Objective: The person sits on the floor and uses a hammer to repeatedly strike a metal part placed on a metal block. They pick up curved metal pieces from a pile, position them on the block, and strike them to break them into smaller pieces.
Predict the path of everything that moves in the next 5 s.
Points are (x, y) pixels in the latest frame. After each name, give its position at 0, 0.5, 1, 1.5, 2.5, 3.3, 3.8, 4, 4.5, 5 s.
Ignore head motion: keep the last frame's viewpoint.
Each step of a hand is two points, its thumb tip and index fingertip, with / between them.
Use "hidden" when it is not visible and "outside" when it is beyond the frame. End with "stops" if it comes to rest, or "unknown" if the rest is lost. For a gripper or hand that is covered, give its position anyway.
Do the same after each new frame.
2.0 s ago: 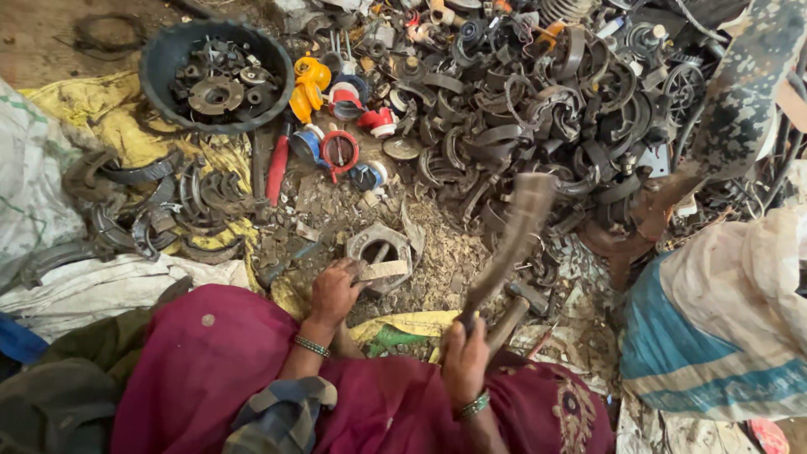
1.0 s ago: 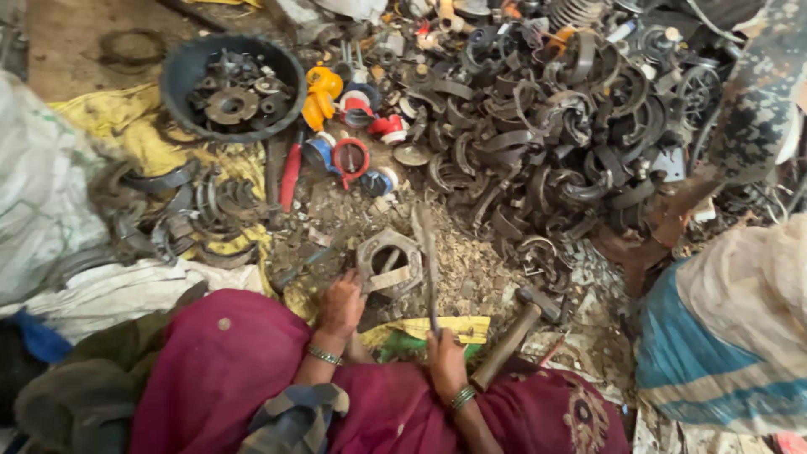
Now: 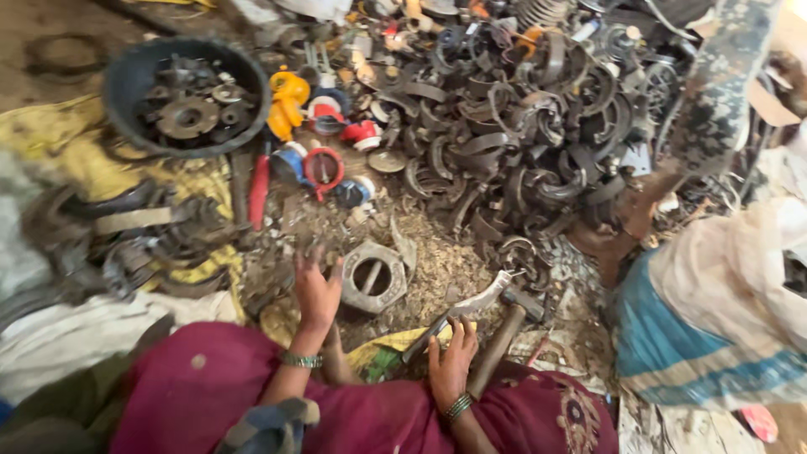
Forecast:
wooden-handled hammer: (507, 330) (507, 330) (507, 330) (507, 330) (507, 330) (509, 336) (514, 345) (526, 329) (449, 325) (467, 314)
dark curved brake shoe: (485, 227) (485, 227) (492, 229) (493, 230) (402, 293) (389, 277) (391, 282) stops
left hand: (337, 260)/(318, 244) (353, 263)/(339, 248) (355, 267)/(342, 253) (360, 271)/(349, 260) (410, 306)/(405, 290) (391, 298)/(395, 285) (392, 313)/(392, 296) (388, 315)/(394, 297) (389, 309)/(387, 307) (386, 317)/(384, 313)
right hand: (434, 339)/(455, 318) (499, 250)/(513, 233) (493, 257)/(505, 235) (499, 240)/(506, 234) (419, 323)/(417, 310) (517, 343)/(500, 345) (497, 353)/(498, 354) (491, 360)/(502, 352) (434, 358)/(447, 348) (453, 343)/(458, 344)

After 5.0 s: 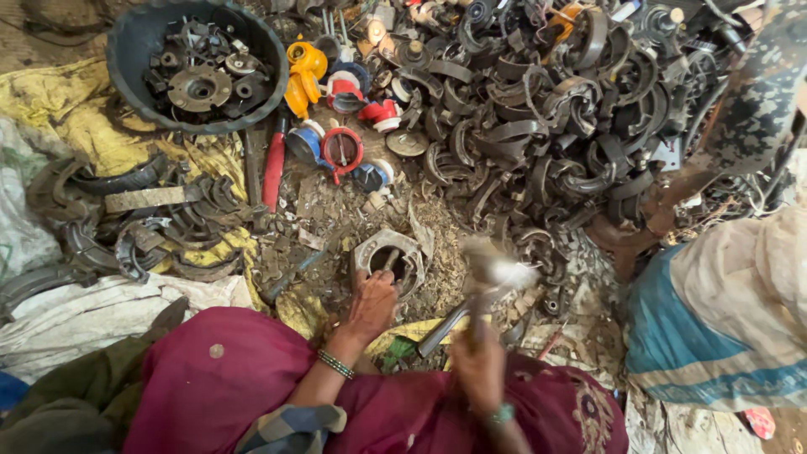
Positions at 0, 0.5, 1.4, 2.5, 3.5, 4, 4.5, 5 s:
wooden-handled hammer: (482, 305) (668, 300) (446, 305) (705, 318) (452, 315) (624, 320) (669, 301) (481, 293)
left hand: (393, 304)/(391, 300) (396, 305)/(396, 293) (392, 299)/(389, 298) (394, 302)/(391, 292) (391, 295)/(392, 289) stops
right hand: (465, 334)/(469, 334) (548, 312)/(556, 307) (441, 338)/(455, 328) (591, 315)/(606, 308) (444, 345)/(460, 329) (505, 320)/(518, 311) (574, 320)/(580, 316) (467, 332)/(481, 323)

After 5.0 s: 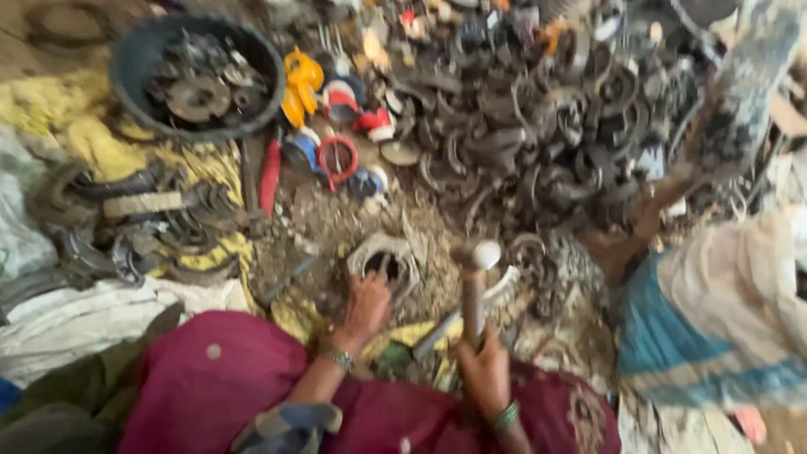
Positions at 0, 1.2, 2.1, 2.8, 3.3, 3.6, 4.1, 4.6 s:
wooden-handled hammer: (473, 303) (468, 316) (463, 304) (473, 309) (520, 317) (486, 302) (442, 311) (700, 332)
left hand: (383, 302)/(386, 295) (386, 301)/(391, 298) (383, 299)/(391, 292) (383, 294)/(399, 282) (391, 298)/(399, 290) stops
right hand: (460, 342)/(473, 333) (462, 344)/(485, 315) (453, 347)/(464, 344) (458, 345)/(470, 344) (477, 333)/(488, 324) (472, 346)/(481, 338) (451, 343)/(457, 329) (576, 317)/(584, 315)

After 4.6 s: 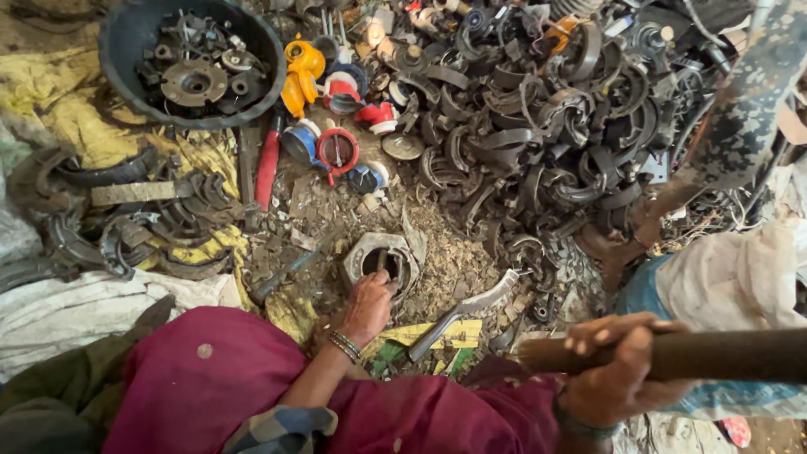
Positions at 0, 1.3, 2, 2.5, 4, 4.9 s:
wooden-handled hammer: (719, 354) (557, 292) (571, 336) (431, 317) (449, 315) (443, 314)
dark curved brake shoe: (392, 271) (386, 267) (385, 267) (379, 266) stops
right hand: (587, 331)/(594, 329) (512, 332)/(529, 323) (511, 353)/(529, 342) (433, 352)/(444, 336) (438, 343)/(451, 331) (439, 343)/(447, 334)

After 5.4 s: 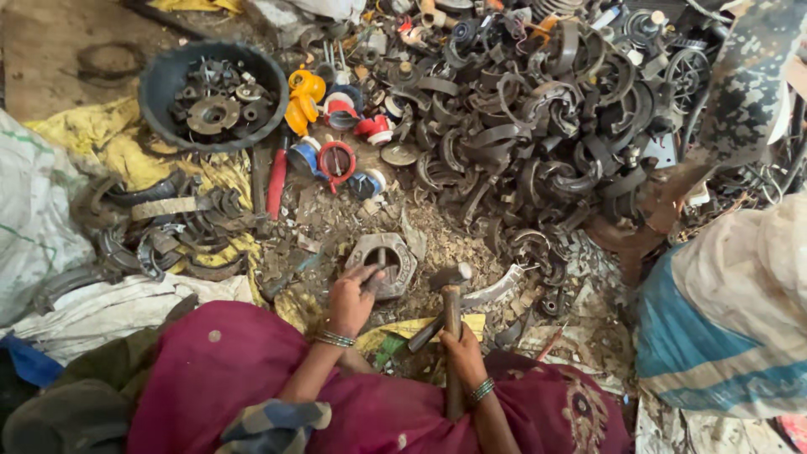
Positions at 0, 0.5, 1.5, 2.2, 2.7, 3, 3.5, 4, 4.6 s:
wooden-handled hammer: (451, 313) (453, 311) (455, 308) (473, 294) (429, 290) (499, 267) (438, 287) (450, 291) (507, 291)
dark curved brake shoe: (373, 280) (392, 250) (387, 273) (381, 260) stops
left hand: (383, 275)/(378, 268) (403, 241)/(391, 242) (390, 288)/(394, 272) (381, 296)/(382, 285) (380, 289)/(381, 289) (381, 291)/(382, 289) (378, 291)/(380, 287) (386, 284)/(389, 280) (390, 282)/(391, 276)
right hand: (442, 332)/(444, 328) (443, 328)/(443, 326) (445, 324)/(446, 325) (454, 320)/(466, 308) (422, 312)/(436, 298) (468, 286)/(482, 280) (430, 320)/(442, 313) (436, 314)/(449, 303) (465, 308)/(481, 292)

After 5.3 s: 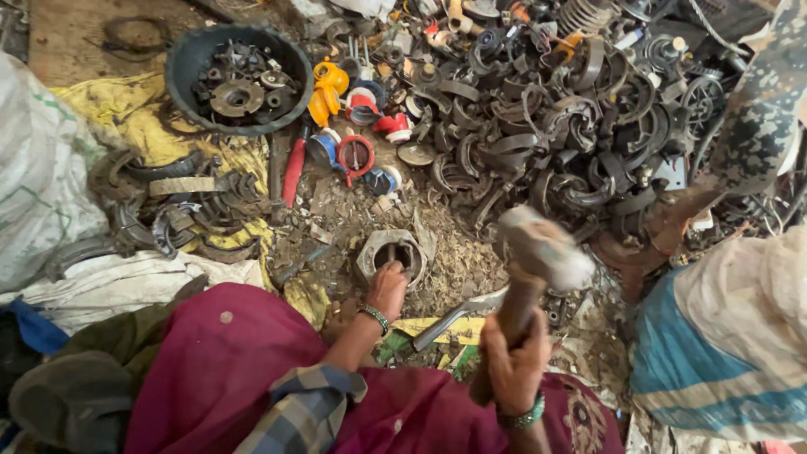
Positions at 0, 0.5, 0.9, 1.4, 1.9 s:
wooden-handled hammer: (522, 298) (466, 311) (563, 315) (547, 313) (450, 317)
right hand: (487, 317)/(503, 312) (455, 338)/(463, 331) (510, 322)/(527, 311) (507, 328)/(523, 321) (445, 339)/(455, 334)

